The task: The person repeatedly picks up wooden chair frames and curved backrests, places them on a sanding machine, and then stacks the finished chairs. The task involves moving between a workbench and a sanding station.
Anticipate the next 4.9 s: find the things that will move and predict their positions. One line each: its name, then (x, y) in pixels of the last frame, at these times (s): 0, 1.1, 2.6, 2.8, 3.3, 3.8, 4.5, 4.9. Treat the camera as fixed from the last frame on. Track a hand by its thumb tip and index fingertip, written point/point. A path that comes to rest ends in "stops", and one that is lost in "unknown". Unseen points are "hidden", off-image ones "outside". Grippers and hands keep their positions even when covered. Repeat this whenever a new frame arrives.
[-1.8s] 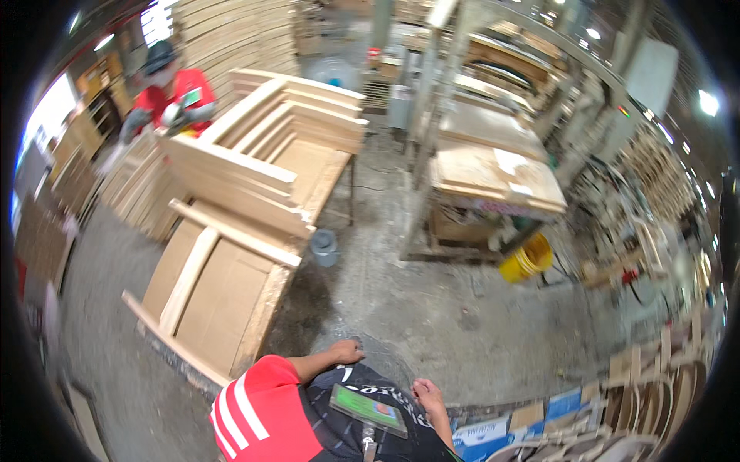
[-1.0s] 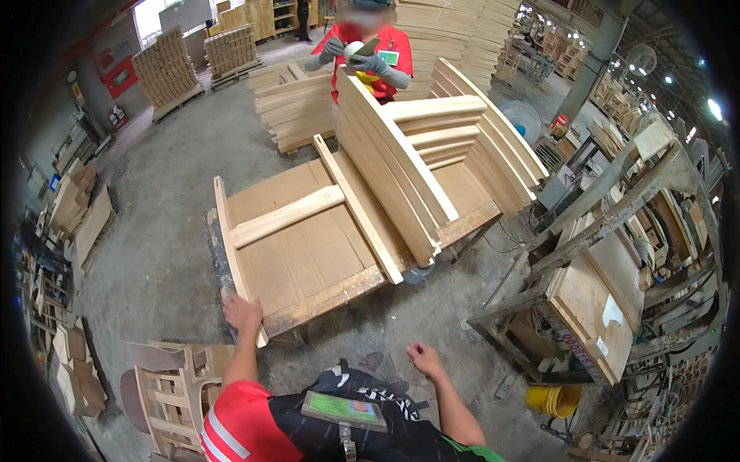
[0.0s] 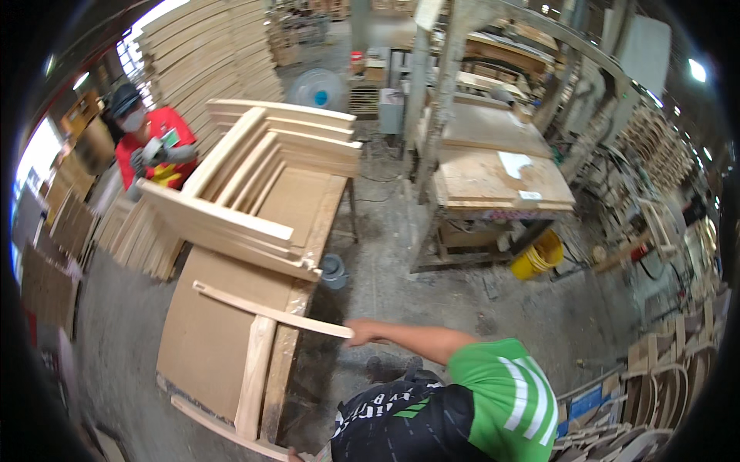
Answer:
light wooden H-shaped chair frame: (254, 375) (423, 283) (487, 201) (486, 202) (488, 202) (493, 198) (496, 208) (496, 205)
left hand: (304, 419)/(288, 420) (357, 357)/(342, 352) (457, 226)/(446, 231) (456, 228)/(443, 232) (463, 230)/(448, 232) (506, 201)/(496, 184) (512, 214)/(511, 187) (507, 217)/(507, 188)
right hand: (343, 347)/(346, 337) (510, 313)/(512, 315) (543, 232)/(546, 237) (543, 233)/(545, 235) (546, 235)/(549, 236) (544, 234)/(548, 238) (543, 238)/(547, 242) (546, 241)/(551, 243)

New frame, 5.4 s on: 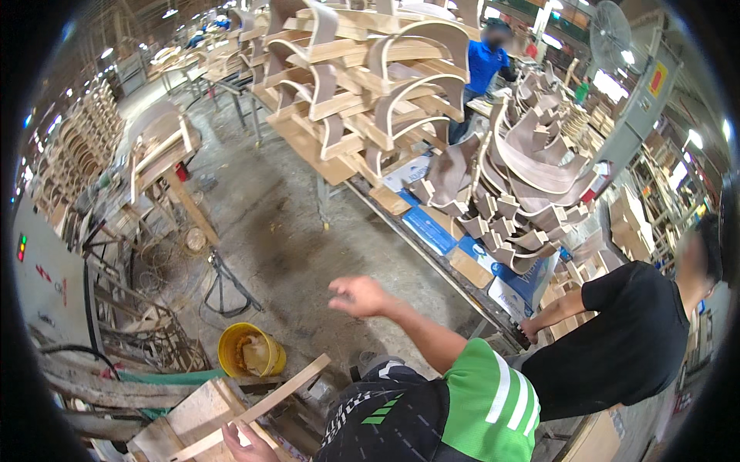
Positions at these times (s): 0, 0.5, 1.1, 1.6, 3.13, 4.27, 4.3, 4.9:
light wooden H-shaped chair frame: (249, 437) outside stops
curved brown veneer backrest: (534, 171) (532, 155) (538, 110) (478, 62) outside outside outside outside
left hand: (243, 425)/(225, 426) (300, 353)/(288, 348) (327, 318)/(315, 315) (323, 238)/(295, 218) unknown
right hand: (332, 305)/(331, 286) (493, 161)/(505, 152) (539, 127)/(545, 119) (541, 96)/(527, 72) (184, 390)/(172, 379) outside outside outside/(144, 461)

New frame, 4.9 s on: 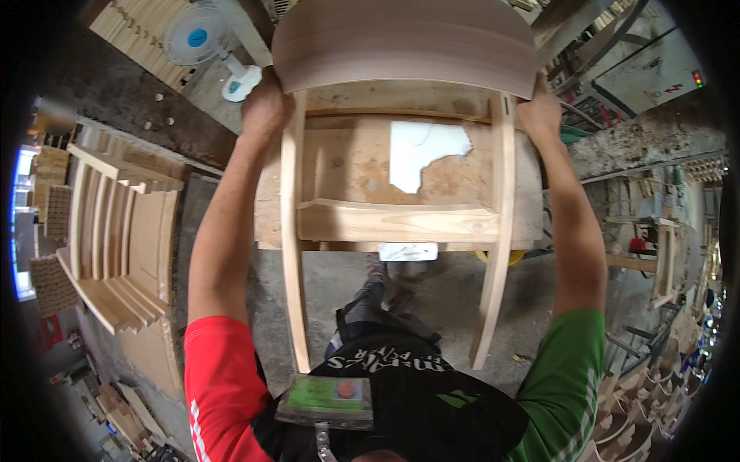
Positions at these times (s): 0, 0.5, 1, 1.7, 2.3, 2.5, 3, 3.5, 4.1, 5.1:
light wooden H-shaped chair frame: (398, 224) (398, 224) (398, 224) (398, 224) (398, 224) (398, 224) (405, 187) (409, 140) (394, 95) (399, 77)
curved brown veneer backrest: (405, 44) (408, 49) (411, 43) (399, 44) (386, 43) (398, 41) (408, 11) outside outside outside
left hand: (289, 84)/(273, 72) (285, 83)/(275, 72) (284, 84)/(278, 78) (286, 91)/(278, 80) (282, 123)/(269, 105) (272, 242)/(264, 239) (287, 309)/(316, 310) (299, 268)/(314, 271) (303, 214)/(319, 232) (299, 192)/(313, 206)
right hand: (521, 92)/(532, 72) (519, 99)/(530, 79) (510, 103)/(518, 97) (611, 72)/(618, 63) (516, 137)/(536, 119) (505, 273)/(508, 263) (500, 288)/(486, 296) (515, 241)/(504, 247) (513, 213)/(512, 207) (505, 207)/(514, 196)

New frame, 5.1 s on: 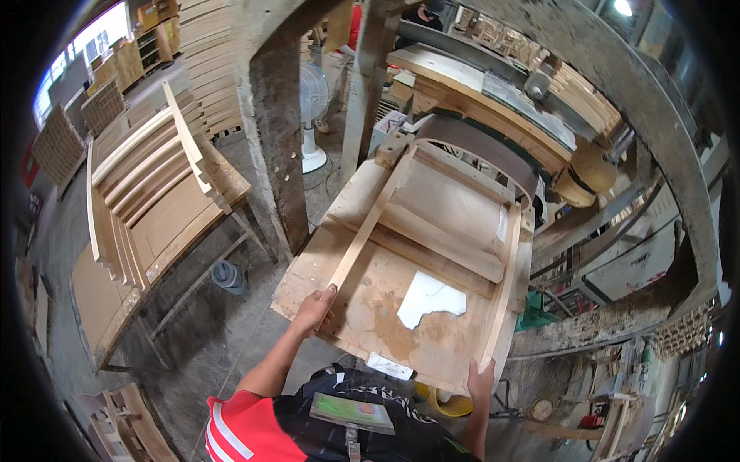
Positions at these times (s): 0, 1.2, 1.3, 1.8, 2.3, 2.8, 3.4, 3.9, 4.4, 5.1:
curved brown veneer backrest: (486, 144) (480, 156) (481, 156) (479, 163) (481, 162) (482, 167) (482, 167) (486, 173) (485, 175) (472, 162)
right hand: (474, 362)/(485, 357) (473, 361)/(485, 357) (474, 362)/(486, 357) (475, 361)/(491, 357) (474, 361)/(489, 358) (473, 362)/(486, 357) (479, 358)/(470, 353) (481, 361)/(469, 356) (484, 361)/(470, 359) (483, 362)/(469, 362)

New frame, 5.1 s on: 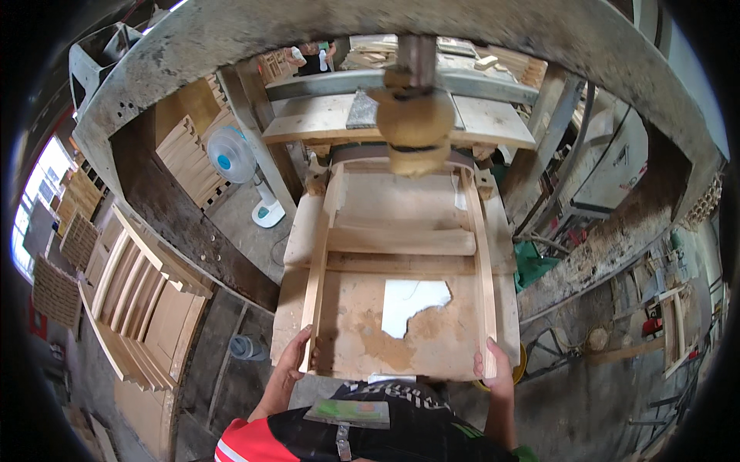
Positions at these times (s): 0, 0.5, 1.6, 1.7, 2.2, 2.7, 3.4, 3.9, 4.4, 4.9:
light wooden H-shaped chair frame: (401, 241) (400, 241) (398, 241) (399, 241) (397, 241) (397, 255) (401, 282) (398, 302) (399, 301) (403, 298)
curved brown veneer backrest: (387, 152) (389, 151) (390, 151) (392, 150) (387, 148) (385, 151) (407, 169) (402, 189) (402, 183) (403, 178)
left hand: (310, 325)/(321, 340) (311, 326)/(324, 338) (314, 328)/(324, 341) (314, 327)/(324, 340) (306, 325)/(319, 338) (299, 340)/(313, 351) (297, 378)/(310, 390) (317, 409)/(310, 406) (336, 281)/(318, 283) (337, 274)/(323, 280)
right hand: (492, 339)/(479, 344) (495, 339)/(480, 343) (498, 337)/(482, 344) (498, 338)/(482, 344) (491, 340)/(477, 346) (493, 358)/(478, 361) (492, 392)/(478, 392) (477, 409)/(470, 408) (481, 347)/(491, 340) (478, 335)/(496, 324)

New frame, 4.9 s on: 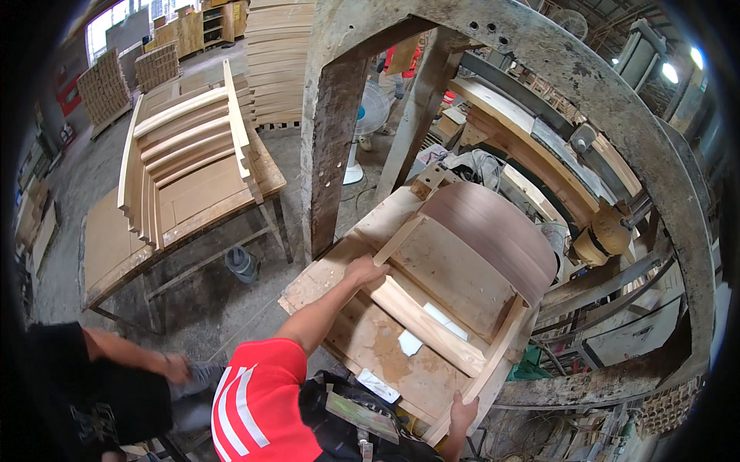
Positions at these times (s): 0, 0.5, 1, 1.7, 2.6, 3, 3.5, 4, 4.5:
light wooden H-shaped chair frame: (425, 325) (424, 324) (419, 319) (387, 381) (178, 377) (90, 376) (78, 377) (72, 375) hidden
curved brown veneer backrest: (495, 234) (492, 235) (490, 232) (473, 266) (76, 204) hidden hidden hidden hidden
left hand: (391, 269)/(371, 264) (388, 268)/(369, 263) (389, 268)/(373, 267) (317, 336)/(310, 321) (102, 387)/(96, 374) unknown
right hand: (456, 392)/(473, 392) (456, 391)/(472, 392) (458, 387)/(476, 389) (436, 419)/(454, 410) (284, 359)/(302, 334) (158, 328)/(164, 303) (103, 314)/(106, 306) (82, 314)/(86, 307) unknown

